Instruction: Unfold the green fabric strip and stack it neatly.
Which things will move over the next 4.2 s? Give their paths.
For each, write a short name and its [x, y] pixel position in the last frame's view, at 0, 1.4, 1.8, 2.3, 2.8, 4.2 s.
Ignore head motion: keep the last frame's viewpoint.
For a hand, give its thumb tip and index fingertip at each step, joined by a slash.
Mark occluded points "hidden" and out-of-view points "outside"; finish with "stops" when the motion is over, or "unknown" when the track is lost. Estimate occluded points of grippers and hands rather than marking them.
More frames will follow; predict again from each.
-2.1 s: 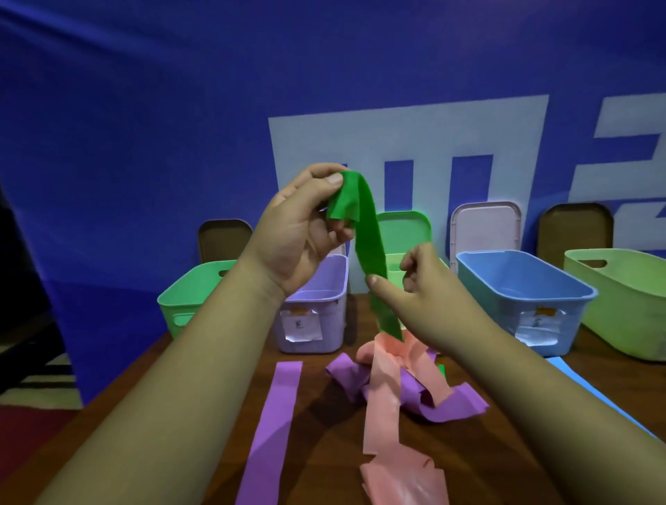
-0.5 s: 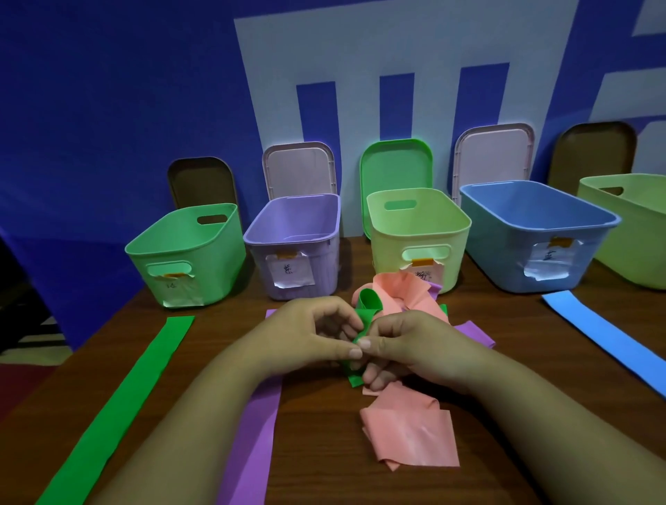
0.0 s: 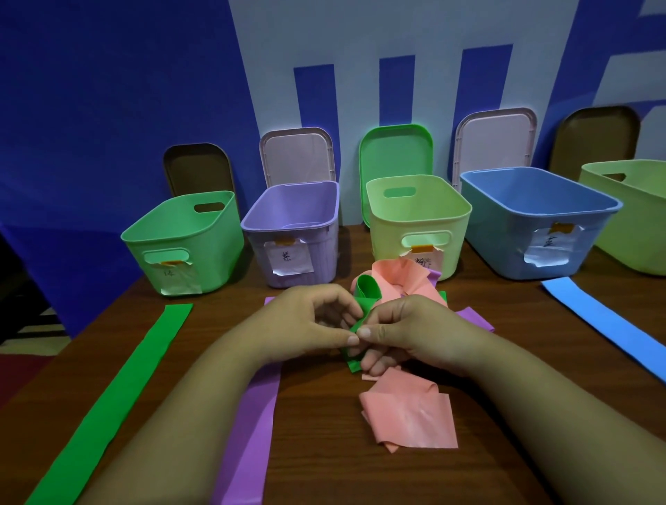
green fabric strip: [361, 318] [359, 325] [353, 323] [350, 252] [380, 278] [373, 286]
left hand: [353, 340]/[358, 315] [350, 324]/[360, 314] [333, 297]/[346, 295] [223, 249]/[231, 238] [386, 338]/[377, 291] [373, 266]/[384, 249]
right hand: [363, 334]/[357, 346] [354, 332]/[365, 345] [365, 329]/[370, 338] [427, 277]/[417, 277] [395, 273]/[385, 280] [391, 279]/[382, 272]

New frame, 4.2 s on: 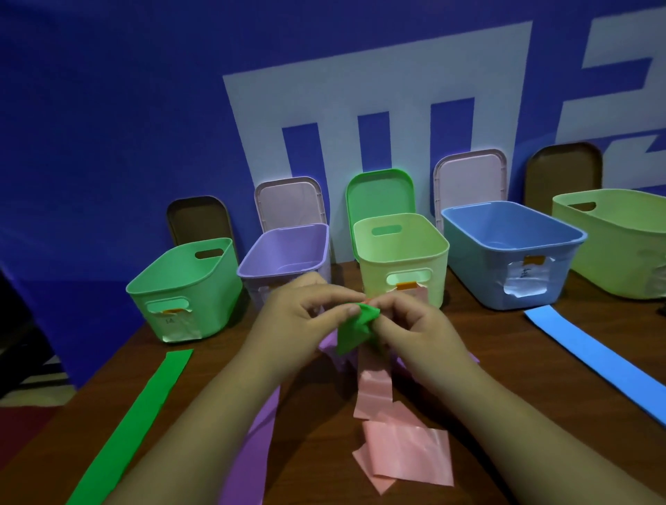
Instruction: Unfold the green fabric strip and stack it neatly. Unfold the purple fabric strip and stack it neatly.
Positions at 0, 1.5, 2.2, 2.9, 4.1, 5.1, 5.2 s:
green fabric strip: [356, 327] [332, 231] [269, 290] [180, 392] [148, 434] [130, 429] [130, 429]
left hand: [354, 308]/[363, 292] [269, 89]/[280, 98] [125, 246]/[159, 234] outside/[10, 500] outside [205, 466]/[211, 468] [263, 438]/[269, 439]
right hand: [373, 318]/[364, 313] [367, 320]/[360, 330] [350, 326]/[348, 328] [237, 333]/[236, 342] [174, 345]/[176, 347] [271, 332]/[278, 345] [321, 324]/[324, 336]

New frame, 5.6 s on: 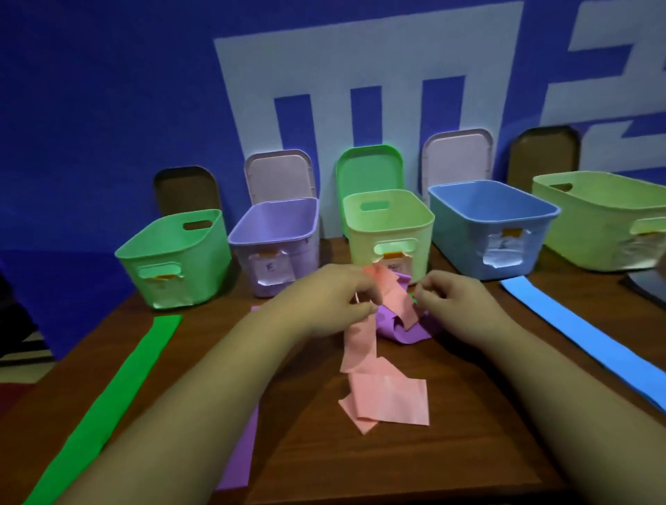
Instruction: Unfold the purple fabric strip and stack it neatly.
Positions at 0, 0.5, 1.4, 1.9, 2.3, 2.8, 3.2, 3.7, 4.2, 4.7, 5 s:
purple fabric strip: [406, 330] [383, 318] [417, 275] [375, 329] [376, 330] [377, 330] [375, 331] [375, 332] stops
long pink fabric strip: [369, 307] [361, 309] [366, 305] [366, 276] stops
left hand: [373, 306]/[380, 301] [355, 336]/[375, 311] [360, 313]/[366, 298] [373, 316]/[373, 299] [374, 323]/[376, 301] [371, 322]/[377, 298] [369, 326]/[377, 299] [369, 328]/[378, 301] [368, 321]/[379, 303] [365, 316]/[378, 303] [368, 315]/[379, 304]
right hand: [420, 295]/[419, 305] [385, 329]/[407, 332] [422, 269]/[420, 274] [375, 320]/[375, 334] [376, 308]/[370, 336] [377, 309]/[370, 332] [377, 312]/[379, 336] [377, 315]/[371, 336] stops

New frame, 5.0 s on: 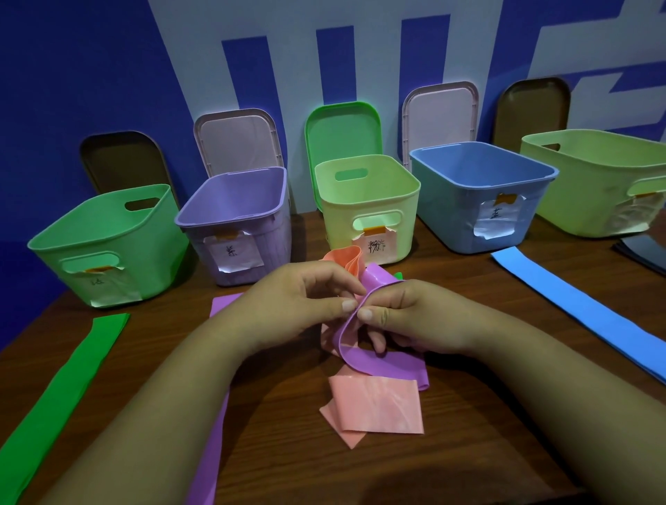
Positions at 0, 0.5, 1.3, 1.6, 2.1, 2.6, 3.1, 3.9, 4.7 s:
purple fabric strip: [352, 323] [352, 325] [358, 304] [353, 259] [343, 268] [384, 338] [381, 323] [394, 166] [343, 180]
left hand: [349, 305]/[361, 291] [345, 310]/[358, 292] [337, 282]/[356, 263] [298, 235]/[315, 232] [232, 241]/[240, 242] [397, 325]/[402, 301] [396, 275]/[398, 270] outside [217, 39]/[252, 13]
right hand: [360, 307]/[358, 332] [360, 309]/[360, 336] [363, 293]/[371, 316] [396, 265]/[398, 292] [438, 247]/[426, 267] [417, 247]/[398, 254] [420, 252]/[399, 250] [395, 252]/[381, 241] [401, 255]/[394, 267]

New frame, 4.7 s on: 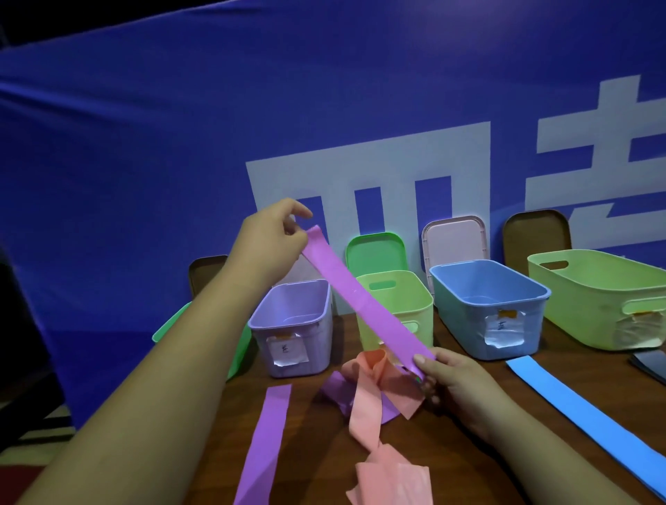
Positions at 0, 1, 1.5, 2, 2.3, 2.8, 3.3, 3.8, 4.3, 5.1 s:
purple fabric strip: [364, 304] [198, 431] [156, 467] [206, 451] [268, 454] [276, 454] [275, 457] [273, 459] [253, 501] [253, 501]
purple fabric strip: [340, 390] [340, 390] [340, 390] hidden hidden hidden hidden hidden [371, 400] [346, 366]
left hand: [293, 234]/[312, 220] outside/[68, 497] outside outside outside outside outside outside [341, 417]/[349, 414] [321, 351]/[323, 351]
right hand: [414, 359]/[409, 369] [249, 378]/[243, 386] [187, 385]/[185, 381] [221, 373]/[219, 373] [261, 371]/[266, 375] [280, 376]/[280, 380] [279, 377]/[282, 377] [278, 380]/[284, 377] [404, 354]/[402, 360] [354, 387]/[368, 388]

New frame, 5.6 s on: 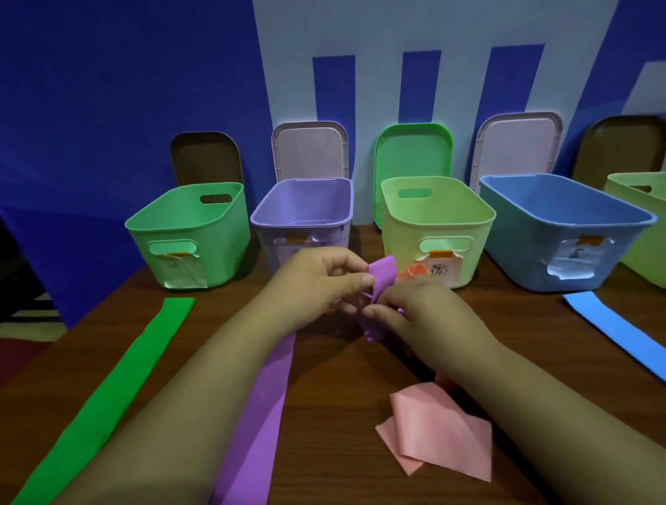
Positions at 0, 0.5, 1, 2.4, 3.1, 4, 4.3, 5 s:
purple fabric strip: [378, 286] [383, 295] [379, 304] [385, 285] [392, 345] [422, 270] [442, 214] [417, 184]
left hand: [365, 280]/[369, 275] [369, 285]/[374, 283] [365, 292]/[382, 275] [358, 233]/[353, 242] [405, 311]/[400, 282] [418, 166]/[428, 159] [436, 79]/[450, 73] [379, 19]/[392, 17]
right hand: [367, 305]/[379, 319] [371, 313]/[379, 324] [379, 306]/[378, 311] [435, 278]/[444, 287] [448, 276]/[448, 294] [437, 268]/[434, 275] [443, 260]/[415, 259] [422, 280]/[412, 276]

